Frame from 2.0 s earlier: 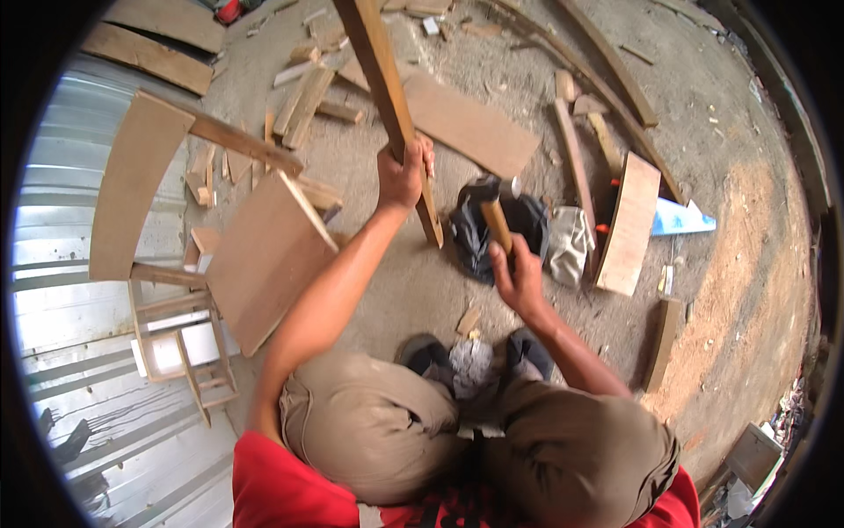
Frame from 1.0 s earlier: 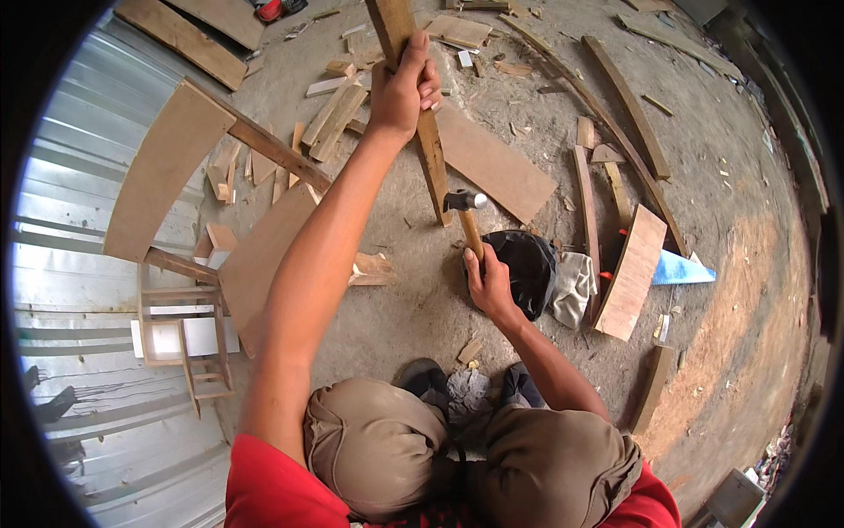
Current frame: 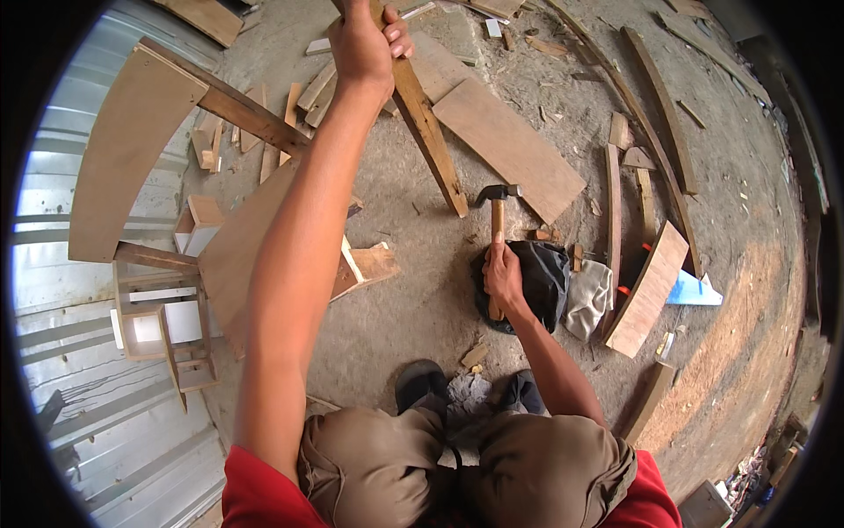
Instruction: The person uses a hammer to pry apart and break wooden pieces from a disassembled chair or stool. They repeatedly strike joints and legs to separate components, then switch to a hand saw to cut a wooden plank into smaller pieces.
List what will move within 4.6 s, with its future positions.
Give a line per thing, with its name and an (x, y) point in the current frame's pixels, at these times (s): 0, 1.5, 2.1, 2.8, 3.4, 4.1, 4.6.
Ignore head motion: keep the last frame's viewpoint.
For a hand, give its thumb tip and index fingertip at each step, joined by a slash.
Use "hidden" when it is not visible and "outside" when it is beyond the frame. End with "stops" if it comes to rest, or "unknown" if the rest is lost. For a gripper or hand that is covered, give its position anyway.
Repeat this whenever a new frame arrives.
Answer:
long wooden stick: (393, 69) (426, 80) (439, 78) (451, 71) (443, 64) (413, 67) (420, 64)
claw hammer with wooden handle: (497, 235) (484, 226) (494, 224) (479, 238) (478, 232) (480, 231) (469, 239)
left hand: outside/(383, 19) outside/(423, 25) outside/(426, 25) outside/(458, 33) outside/(446, 17) outside/(403, 29) outside/(419, 24)
right hand: (497, 234)/(489, 258) (477, 236)/(470, 259) (490, 228)/(477, 252) (469, 249)/(471, 257) (479, 243)/(478, 266) (488, 238)/(466, 267) (470, 252)/(464, 273)

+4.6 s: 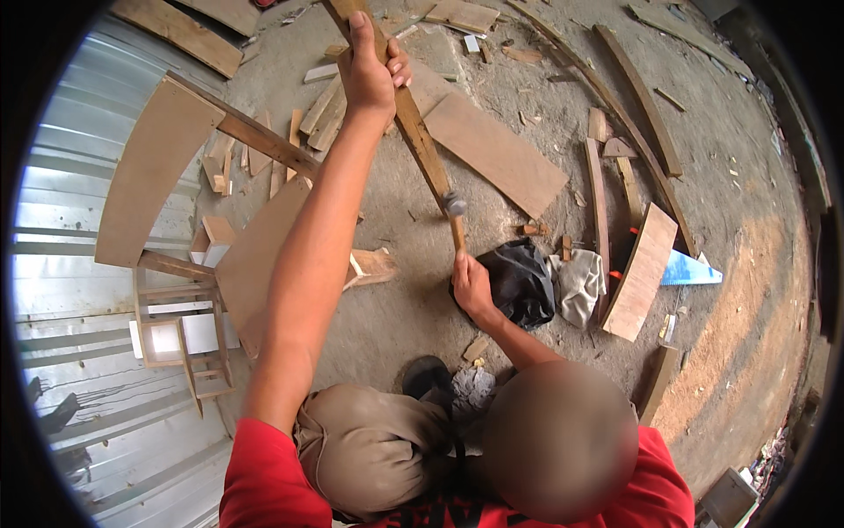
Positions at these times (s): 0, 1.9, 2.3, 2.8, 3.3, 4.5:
long wooden stick: (393, 87) (388, 94) (396, 97) (405, 100) (405, 96) (410, 91)
claw hammer with wooden handle: (459, 240) (471, 234) (470, 236) (470, 236) (471, 236) (484, 241)
left hand: (352, 18)/(390, 54) (373, 19)/(392, 59) (384, 24)/(400, 62) (398, 25)/(412, 70) (393, 24)/(406, 67) (420, 31)/(423, 72)
right hand: (461, 253)/(458, 274) (450, 228)/(462, 212) (452, 221)/(458, 222) (449, 217)/(455, 206) (462, 222)/(475, 210) (488, 267)/(495, 271)

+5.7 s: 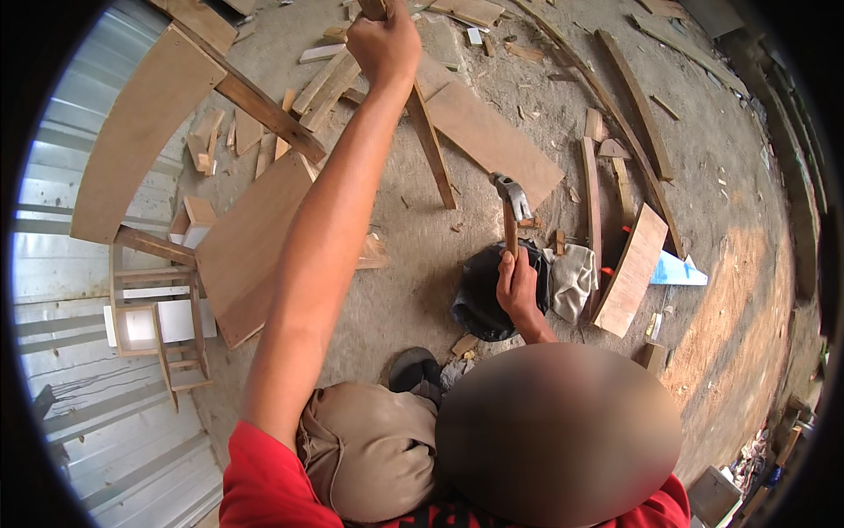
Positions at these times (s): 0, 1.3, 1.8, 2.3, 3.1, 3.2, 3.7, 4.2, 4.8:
long wooden stick: (400, 69) (442, 89) (446, 92) (441, 91) (438, 82) (437, 85) (421, 77) (425, 80) (422, 98)
claw hammer with wooden handle: (510, 231) (479, 234) (475, 227) (499, 196) (492, 224) (501, 219) (499, 242) (505, 217) (496, 224)
left hand: outside/(392, 25) (460, 3)/(452, 45) (471, 3)/(455, 47) (452, 5)/(448, 47) outside/(446, 38) (451, 0)/(446, 37) outside/(422, 29) outside/(424, 34) (431, 0)/(431, 44)
right hand: (504, 252)/(504, 256) (461, 183)/(462, 177) (467, 230)/(480, 220) (498, 203)/(495, 216) (501, 248)/(509, 242) (504, 251)/(511, 243) (495, 262)/(504, 242) (506, 245)/(517, 229) (460, 189)/(459, 185)

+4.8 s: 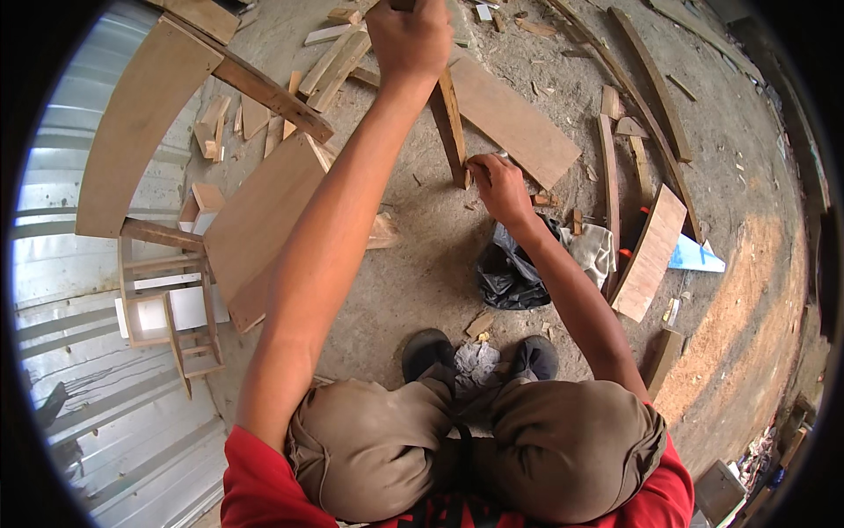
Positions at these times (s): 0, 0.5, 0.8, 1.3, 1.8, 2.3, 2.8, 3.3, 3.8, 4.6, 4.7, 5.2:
long wooden stick: (431, 69) (435, 62) (444, 64) (325, 26) (295, 238) (410, 285) (435, 262) (396, 279) (411, 281) stops
claw hammer with wooden handle: (505, 195) (505, 195) (505, 195) (505, 195) (505, 195) (505, 195) (505, 195) (503, 203) (531, 185) (516, 246) (505, 251) (500, 240)
left hand: outside/(438, 14) outside/(440, 11) outside/(448, 18) outside/(358, 28) (280, 219)/(340, 204) (407, 294)/(433, 309) (472, 253)/(448, 249) (433, 260)/(411, 259) (438, 265)/(429, 252) (437, 258)/(429, 240) stops
right hand: (475, 164)/(473, 160) (475, 172)/(474, 165) (474, 172)/(475, 165) (486, 161)/(488, 156) (547, 147)/(547, 143) (501, 180)/(500, 176) (519, 182)/(521, 174) (523, 220)/(531, 209) (534, 201)/(544, 203) (511, 266)/(522, 262) (505, 273)/(517, 272) (505, 261)/(517, 249)

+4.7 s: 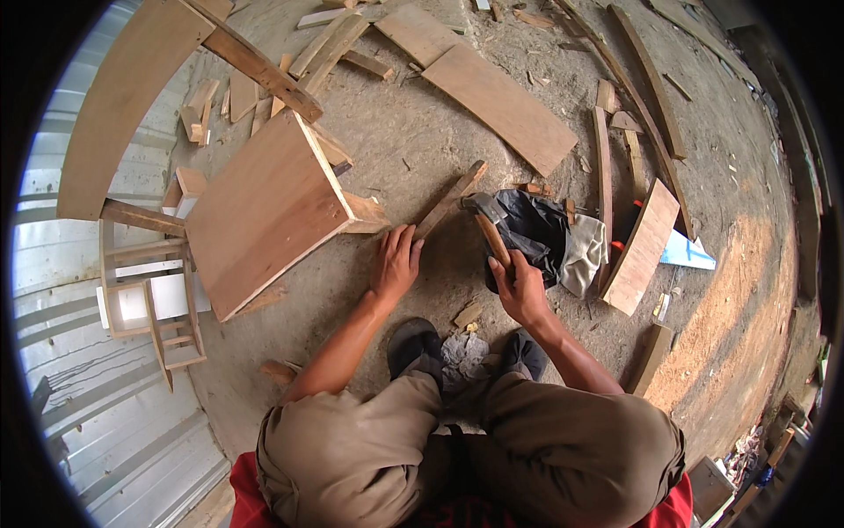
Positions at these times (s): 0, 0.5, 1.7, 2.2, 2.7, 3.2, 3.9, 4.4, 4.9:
long wooden stick: (390, 261) (395, 266) (391, 265) (401, 267) (393, 267) (401, 269) (401, 266) (407, 253) (427, 244)
claw hammer with wooden handle: (494, 240) (488, 229) (513, 182) (509, 208) (509, 195) (503, 217) (516, 216) (538, 191) (566, 214)
left hand: (422, 245)/(414, 226) (423, 244)/(414, 227) (422, 247)/(414, 228) (428, 252)/(421, 232) (424, 249)/(415, 230) (429, 249)/(421, 232) (429, 252)/(420, 234) (427, 247)/(417, 229) (443, 239)/(428, 219)
right hand: (494, 262)/(506, 262) (494, 250)/(506, 238) (517, 205)/(525, 211) (517, 217)/(527, 226) (511, 224)/(523, 219) (513, 235)/(523, 229) (521, 236)/(531, 227) (541, 208)/(527, 175) (510, 160)/(510, 162)

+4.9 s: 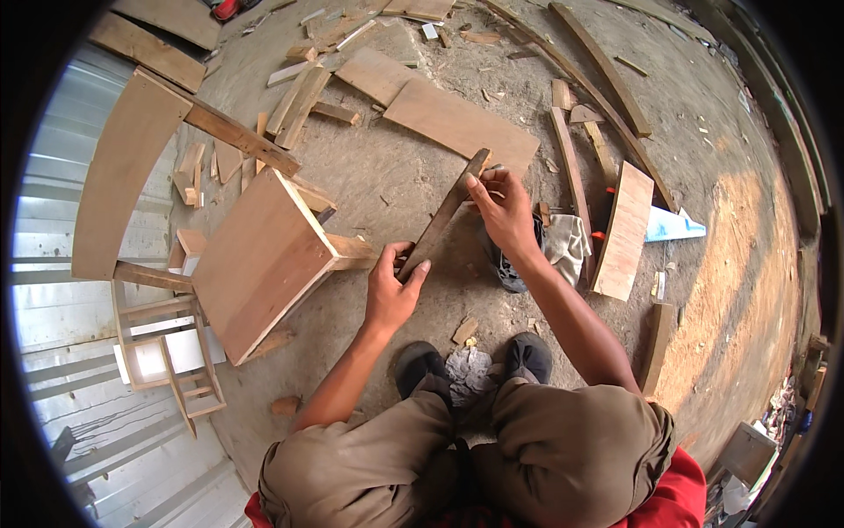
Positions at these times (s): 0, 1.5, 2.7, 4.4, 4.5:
long wooden stick: (405, 272) (401, 259) (415, 284) (417, 308) (419, 308)
left hand: (418, 264)/(403, 249) (434, 234)/(422, 232) (454, 241)/(443, 275) (441, 241)/(455, 285) (443, 245)/(457, 289)
right hand: (464, 180)/(467, 182) (452, 220)/(453, 209) (469, 228)/(461, 257) (479, 266)/(461, 254) (480, 269)/(463, 256)

